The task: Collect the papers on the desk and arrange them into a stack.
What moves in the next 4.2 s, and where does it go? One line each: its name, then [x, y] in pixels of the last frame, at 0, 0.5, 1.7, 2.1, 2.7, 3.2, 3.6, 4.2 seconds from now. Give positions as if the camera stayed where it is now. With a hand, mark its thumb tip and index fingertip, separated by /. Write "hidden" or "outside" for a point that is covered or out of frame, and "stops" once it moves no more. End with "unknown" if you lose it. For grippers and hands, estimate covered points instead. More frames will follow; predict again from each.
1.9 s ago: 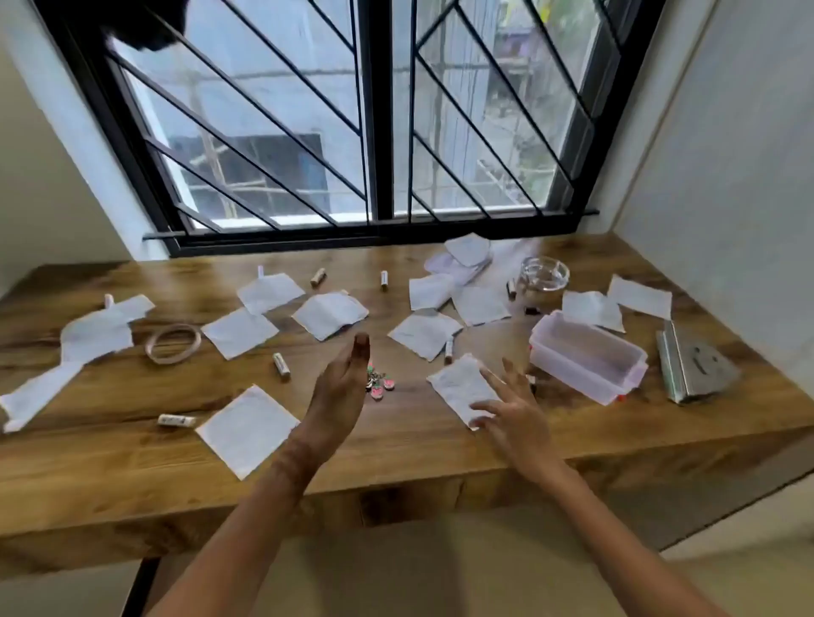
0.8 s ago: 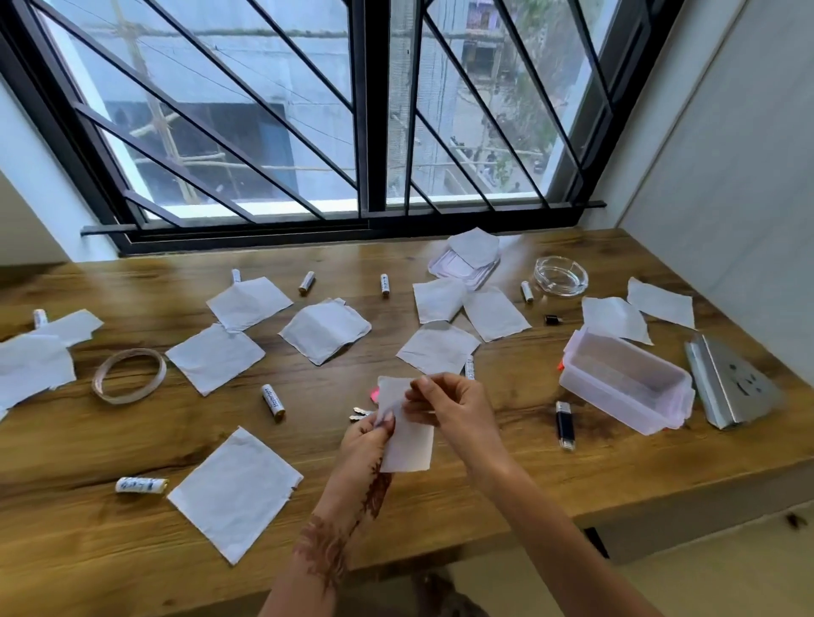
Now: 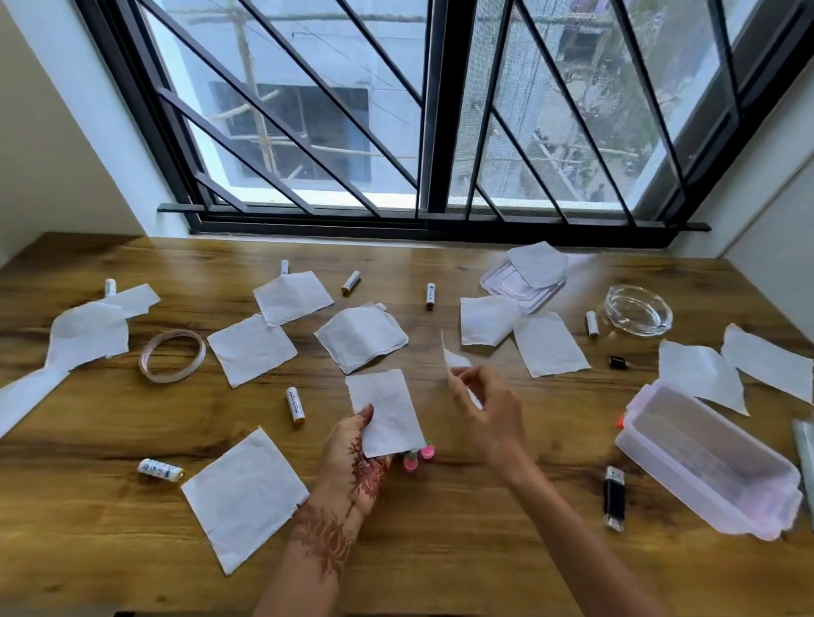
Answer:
white tissue paper: [458, 369] [405, 378] hidden hidden hidden hidden hidden hidden
white tissue paper: [549, 345] [549, 345] [468, 370] [421, 363] hidden hidden hidden hidden
white tissue paper: [487, 319] [487, 319] [487, 319] [487, 319] [487, 319] [456, 343] [414, 350] [429, 338]
stack of white tissue papers: hidden [407, 385] [413, 375] [414, 372] [402, 364] [402, 353] [413, 350] [432, 340]
left hand: [379, 406]/[392, 401] [402, 367]/[419, 376] [403, 360]/[419, 357] [401, 350]/[436, 355] [389, 354]/[401, 354] [384, 339]/[397, 334] [396, 334]/[416, 331] [407, 321]/[454, 310]
right hand: [450, 376]/[449, 380] [417, 373]/[413, 361] [459, 354]/[457, 360] [408, 360]/[400, 369] [499, 366]/[489, 348] [454, 310]/[452, 312] [423, 321]/[425, 326] [412, 313]/[415, 331]

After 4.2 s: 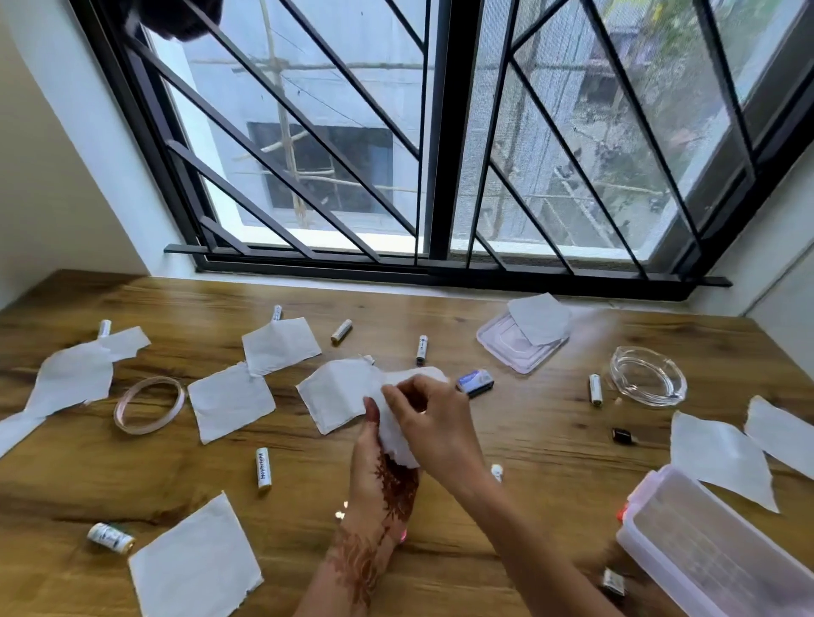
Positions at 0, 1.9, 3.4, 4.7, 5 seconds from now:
white tissue paper: [539, 318] [548, 322] [397, 409] hidden hidden
white tissue paper: [338, 393] [338, 393] [338, 393] [353, 373] [261, 417]
stack of white tissue papers: [402, 415] [418, 394] [394, 417] [260, 456] [237, 474]
left hand: [377, 390]/[423, 387] [402, 385]/[403, 379] [366, 402]/[407, 397] [246, 453]/[257, 440] [226, 464]/[254, 452]
right hand: [383, 382]/[386, 402] [574, 334]/[564, 330] [375, 409]/[373, 452] [360, 351]/[370, 333] [253, 440]/[245, 404]

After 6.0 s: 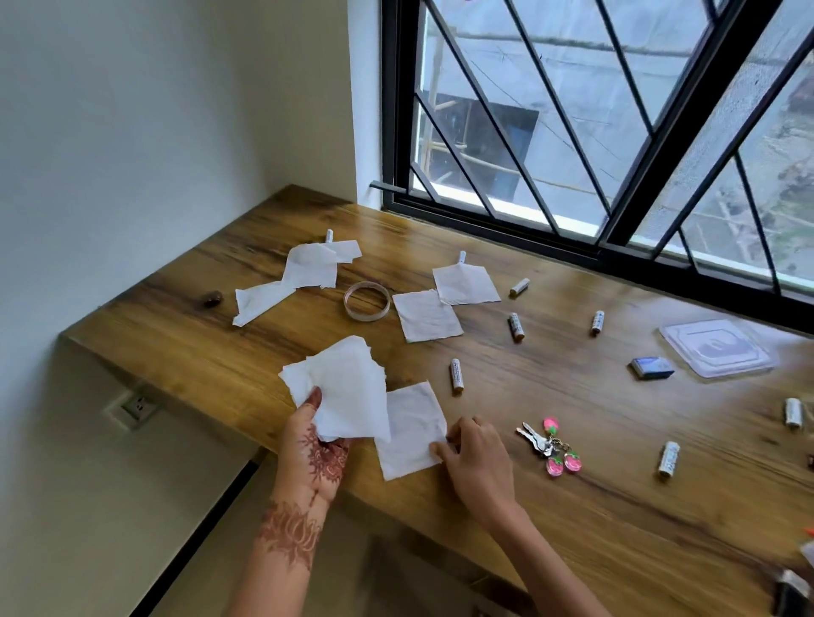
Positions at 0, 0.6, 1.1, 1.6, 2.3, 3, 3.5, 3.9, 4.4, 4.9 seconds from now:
white tissue paper: [412, 430] [413, 375] [336, 393] hidden hidden hidden hidden hidden hidden hidden
white tissue paper: [427, 315] [427, 315] [427, 315] [427, 315] [418, 313] [367, 326] hidden hidden hidden hidden
white tissue paper: [466, 284] [466, 284] [466, 284] [466, 284] [466, 284] [466, 284] [473, 287] [391, 279] [311, 300] hidden
stack of white tissue papers: [342, 391] [331, 410] [341, 396] [345, 348] [350, 340] [365, 326] [354, 319] [349, 317] [307, 304] [243, 279]
left hand: [331, 381]/[342, 368] [317, 395]/[333, 387] [310, 367]/[340, 358] [334, 337]/[346, 337] [340, 326]/[354, 329] [350, 311]/[366, 317] [341, 303]/[354, 305] [334, 302]/[349, 304] [293, 295]/[319, 301] [230, 265]/[241, 265]
right hand: [433, 436]/[445, 437] [427, 360]/[425, 332] [378, 439]/[364, 426] [438, 339]/[433, 331] [417, 304]/[418, 311] [412, 295]/[407, 297] [460, 301]/[463, 310] [375, 285]/[375, 284] [296, 295]/[294, 290] [310, 277]/[313, 270]

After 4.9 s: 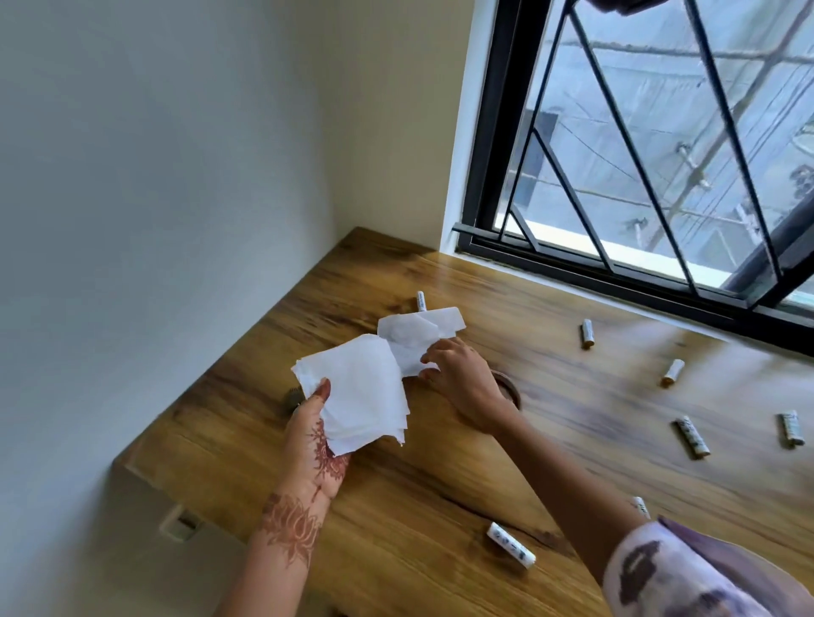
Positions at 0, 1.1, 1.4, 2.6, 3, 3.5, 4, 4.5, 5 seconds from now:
white tissue paper: [408, 341] [333, 361] hidden hidden hidden hidden hidden hidden hidden
folded white tissue paper: [444, 321] [444, 321] [444, 321] [442, 318] [400, 348] [356, 360] hidden hidden hidden
stack of white tissue papers: [355, 392] [326, 370] [324, 372] [347, 360] [358, 364] [338, 362] [297, 355] [298, 362] [301, 364]
left hand: [341, 377]/[348, 370] [315, 350]/[347, 360] [313, 357]/[326, 354] [336, 347]/[348, 346] [346, 349]/[365, 345] [335, 348]/[356, 355] [283, 343]/[295, 333] [286, 351]/[295, 341] [286, 353]/[296, 344]
right hand: [421, 369]/[420, 356] [312, 370]/[309, 366] [421, 327]/[420, 318] [460, 312]/[455, 310] [403, 334]/[396, 339] [337, 370]/[334, 367] [378, 388]/[390, 366] [389, 384]/[392, 383] [387, 370]/[391, 373]

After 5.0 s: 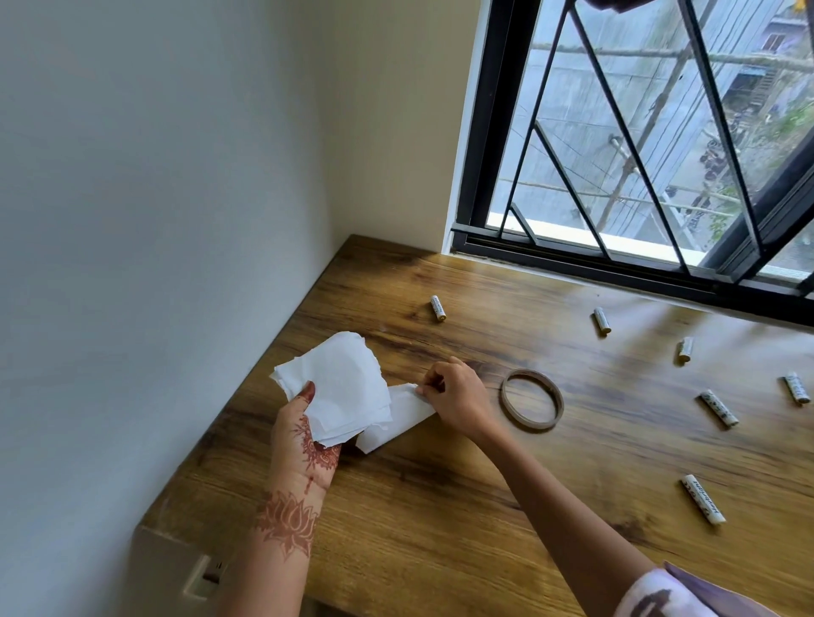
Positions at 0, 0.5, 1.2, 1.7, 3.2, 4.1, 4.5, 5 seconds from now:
folded white tissue paper: [398, 415] [441, 367] [639, 312] outside hidden hidden hidden hidden
stack of white tissue papers: [338, 387] [353, 379] [470, 375] [682, 414] outside outside outside outside
left hand: [324, 377]/[327, 365] [338, 369]/[341, 355] [459, 361]/[469, 356] [647, 379]/[687, 394] outside outside outside outside
right hand: [421, 381]/[424, 383] [470, 336]/[470, 342] [625, 298]/[621, 306] [683, 423]/[670, 408] outside outside outside outside

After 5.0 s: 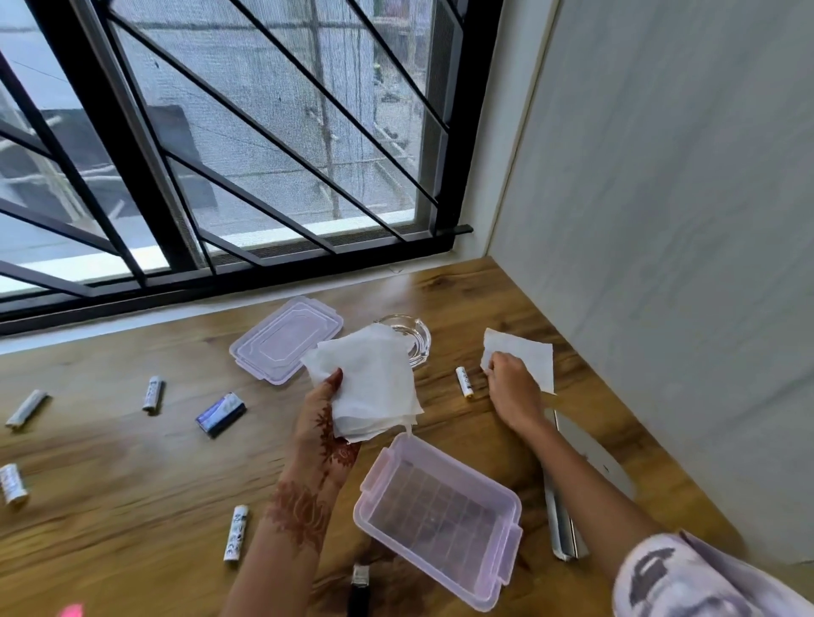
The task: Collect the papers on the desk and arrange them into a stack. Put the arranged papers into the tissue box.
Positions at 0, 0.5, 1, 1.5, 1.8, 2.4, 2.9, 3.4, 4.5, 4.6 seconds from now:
white tissue paper: [520, 357] [444, 333] [397, 376] hidden hidden hidden hidden hidden hidden hidden
stack of white tissue papers: [368, 380] [384, 383] [396, 384] [434, 385] [450, 389] [416, 381] [408, 379] [444, 369] [510, 333] [509, 335]
steel smiley-face tissue holder: [586, 478] [586, 478] [586, 478] [586, 478] [587, 485] [522, 375] [505, 360] [529, 362] stops
left hand: [352, 366]/[365, 357] [371, 368]/[388, 365] [381, 370]/[406, 369] [421, 373]/[435, 363] [434, 377]/[453, 366] [401, 368]/[416, 358] [390, 367]/[405, 358] [422, 349]/[444, 351] [481, 307]/[488, 308] [480, 310]/[496, 314]
right hand: [492, 367]/[490, 364] [454, 337]/[452, 342] [398, 401]/[392, 376] [580, 461]/[631, 449] [586, 482]/[621, 487] [520, 369]/[532, 358] [496, 356]/[522, 338] [486, 351]/[466, 340] [518, 366]/[534, 339] [515, 373]/[531, 345]

